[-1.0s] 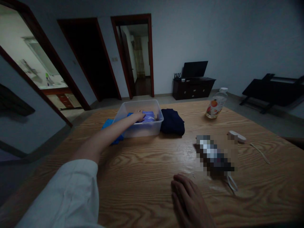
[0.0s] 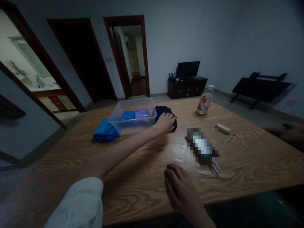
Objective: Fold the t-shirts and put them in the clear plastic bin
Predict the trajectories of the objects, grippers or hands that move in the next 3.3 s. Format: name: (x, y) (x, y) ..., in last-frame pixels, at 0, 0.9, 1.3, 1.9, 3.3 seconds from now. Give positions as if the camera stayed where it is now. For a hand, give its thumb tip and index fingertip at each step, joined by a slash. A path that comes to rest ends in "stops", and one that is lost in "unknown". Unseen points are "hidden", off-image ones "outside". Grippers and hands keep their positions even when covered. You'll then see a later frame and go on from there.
navy blue t-shirt: (165, 115) (173, 107) (158, 160) (151, 171) (124, 181)
left hand: (174, 126)/(174, 119) (166, 105)/(168, 103) unknown
right hand: (170, 180)/(164, 173) (170, 181)/(164, 175) (179, 163)/(179, 150) (163, 161)/(164, 162) (159, 188)/(151, 178)

